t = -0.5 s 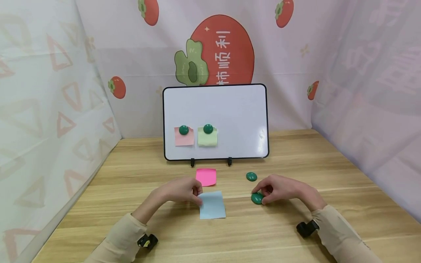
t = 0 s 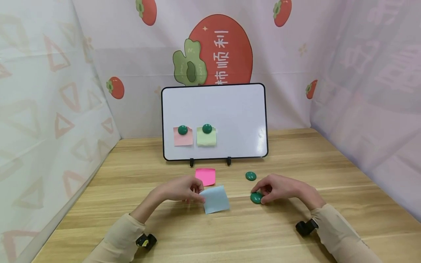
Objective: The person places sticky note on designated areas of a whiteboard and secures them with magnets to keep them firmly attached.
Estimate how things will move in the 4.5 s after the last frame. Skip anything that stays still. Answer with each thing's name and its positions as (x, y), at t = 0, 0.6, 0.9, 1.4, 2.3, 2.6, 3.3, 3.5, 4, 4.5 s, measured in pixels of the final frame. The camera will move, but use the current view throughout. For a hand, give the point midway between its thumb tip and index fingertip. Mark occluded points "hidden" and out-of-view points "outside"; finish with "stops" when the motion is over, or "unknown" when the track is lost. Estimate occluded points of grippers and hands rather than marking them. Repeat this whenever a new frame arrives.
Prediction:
light blue sticky note: (216, 199) (213, 196) (215, 188) (220, 174) (226, 150) (228, 143) (227, 136) stops
round green magnet: (257, 197) (255, 196) (253, 194) (253, 191) (252, 192) (252, 192) (252, 192) (252, 191) (252, 191) (251, 179)
left hand: (201, 201) (202, 195) (204, 186) (208, 173) (217, 148) (220, 142) (220, 132) stops
right hand: (258, 200) (256, 198) (255, 196) (254, 193) (253, 193) (253, 194) (254, 193) (253, 193) (253, 192) (252, 182)

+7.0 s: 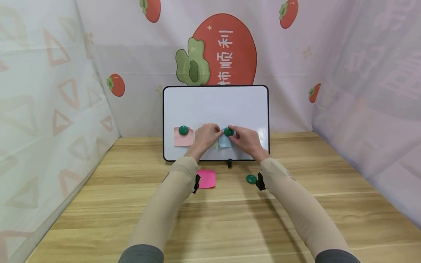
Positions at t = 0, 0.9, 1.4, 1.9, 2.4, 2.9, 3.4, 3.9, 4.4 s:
left hand: (221, 132) (221, 132) (219, 134) (214, 145) (207, 152) (201, 157) (198, 166) (197, 176) (198, 176)
right hand: (229, 132) (229, 132) (230, 135) (232, 146) (236, 155) (239, 161) (242, 165) (248, 168) (249, 171)

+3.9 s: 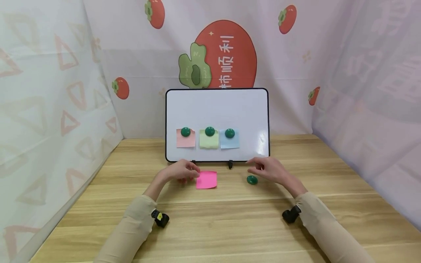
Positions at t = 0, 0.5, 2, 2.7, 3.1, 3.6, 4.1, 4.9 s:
hot pink sticky note: (207, 180) (207, 179) (210, 179) (213, 174) (216, 171) (222, 169) (231, 158) (245, 146)
left hand: (199, 176) (199, 176) (199, 179) (202, 172) (204, 169) (211, 166) (222, 154) (237, 140)
right hand: (248, 168) (249, 171) (254, 179) (253, 181) (254, 182) (253, 178) stops

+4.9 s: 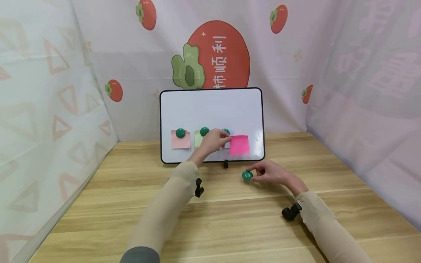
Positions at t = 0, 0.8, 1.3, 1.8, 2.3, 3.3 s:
hot pink sticky note: (239, 145) (246, 139) stops
round green magnet: (247, 175) (247, 176) (246, 173) (245, 158) (247, 141) (246, 130)
left hand: (232, 140) (239, 132) stops
right hand: (249, 176) (249, 177) (249, 174) (248, 161) (249, 143) (248, 131)

